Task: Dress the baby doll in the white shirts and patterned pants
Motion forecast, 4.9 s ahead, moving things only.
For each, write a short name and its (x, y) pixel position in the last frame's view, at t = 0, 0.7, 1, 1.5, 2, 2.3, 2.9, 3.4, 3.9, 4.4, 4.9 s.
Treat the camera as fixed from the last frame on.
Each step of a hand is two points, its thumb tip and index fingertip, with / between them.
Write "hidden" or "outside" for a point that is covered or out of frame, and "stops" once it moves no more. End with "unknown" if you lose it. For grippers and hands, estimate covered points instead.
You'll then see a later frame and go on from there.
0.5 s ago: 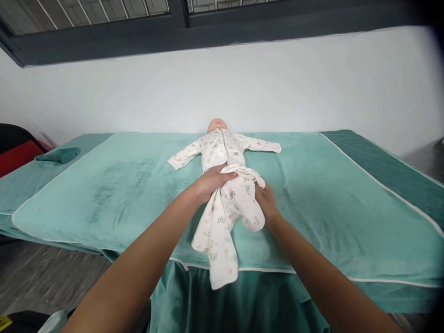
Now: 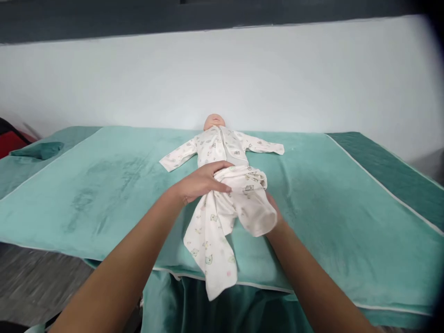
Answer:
patterned baby pants: (225, 211) (219, 198) (217, 201) (219, 199) (218, 200) (220, 204) (218, 196) (235, 216) (240, 241) (232, 235) (219, 217)
left hand: (235, 190)/(241, 172) (221, 162)/(221, 154) (212, 163)/(215, 159) (220, 171)/(220, 161) (206, 166)/(211, 167) (213, 173)/(218, 173) (212, 168)/(217, 172) (223, 197)/(226, 196) (218, 245)/(220, 242) (204, 228)/(207, 224) (192, 182)/(194, 196)
right hand: (245, 182)/(236, 180) (234, 164)/(229, 161) (218, 169)/(218, 174) (225, 156)/(224, 161) (218, 177)/(217, 176) (220, 180)/(221, 174) (223, 183)/(219, 180) (223, 190)/(224, 188) (230, 205)/(224, 205) (221, 204)/(223, 206) (214, 195)/(220, 199)

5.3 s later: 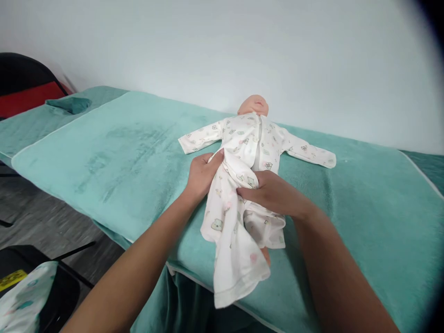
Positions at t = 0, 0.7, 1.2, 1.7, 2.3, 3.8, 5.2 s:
patterned baby pants: (237, 217) (238, 213) (240, 204) (245, 200) (247, 205) (247, 205) (249, 200)
white baby shirt: (253, 141) (253, 141) (253, 141) (253, 141) (257, 134) (215, 131) (215, 131)
left hand: (225, 151)/(211, 171) (217, 193)/(209, 208) (216, 166)/(211, 178) (217, 155)/(218, 153) (241, 167)/(246, 145) (206, 159)/(206, 160) (230, 177)/(231, 174)
right hand: (240, 190)/(244, 198) (245, 183)/(238, 186) (245, 179)/(240, 180) (259, 165)/(259, 167) (265, 159)/(266, 165) (272, 178)/(276, 182) (274, 168)/(272, 159)

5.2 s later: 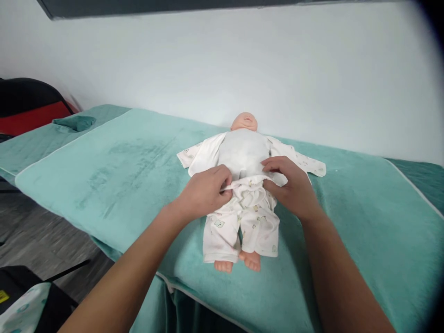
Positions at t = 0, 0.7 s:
patterned baby pants: (243, 213) (241, 203)
left hand: (227, 190)/(227, 187) (225, 173)/(208, 178)
right hand: (267, 181)/(264, 173) (273, 169)/(278, 170)

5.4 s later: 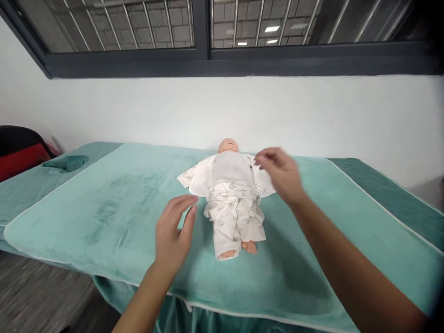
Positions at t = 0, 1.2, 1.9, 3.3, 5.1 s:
patterned baby pants: (234, 213) (235, 206) (236, 210) (239, 208) (237, 203)
baby doll: (232, 176) (230, 165) (230, 169) (232, 169) (232, 166)
left hand: (201, 197)/(204, 191) (217, 170)/(215, 177) (217, 189)/(219, 183) (219, 184)/(222, 178) (218, 178)/(215, 177)
right hand: (252, 165)/(252, 166) (243, 167)/(246, 169) (251, 187)/(248, 182) (247, 179)/(245, 178) (243, 182)/(242, 180)

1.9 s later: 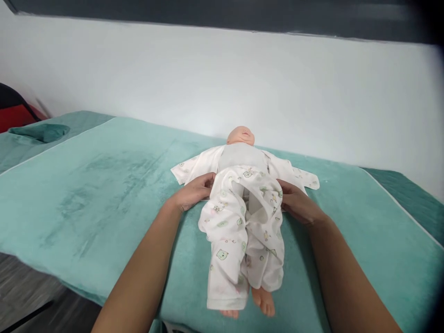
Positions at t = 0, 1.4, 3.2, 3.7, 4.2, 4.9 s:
baby doll: (242, 168) (246, 169) (246, 165) (242, 164) (243, 165) (242, 158)
left hand: (220, 194)/(224, 185) (224, 188)/(230, 179) (224, 180)/(219, 176) (219, 175)/(212, 172) (222, 172)/(221, 169) (228, 153)/(225, 153)
right hand: (268, 198)/(264, 189) (265, 186)/(261, 183) (258, 189)/(257, 186) (255, 184)/(257, 188) (266, 180)/(267, 176) (262, 163)/(267, 166)

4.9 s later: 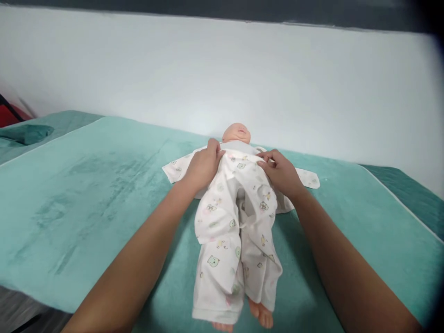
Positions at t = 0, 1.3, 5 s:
patterned baby pants: (237, 227) (237, 214) hidden
left hand: (223, 152)/(220, 153) (215, 157)/(220, 155) unknown
right hand: (260, 163)/(265, 165) (259, 161)/(257, 155) unknown

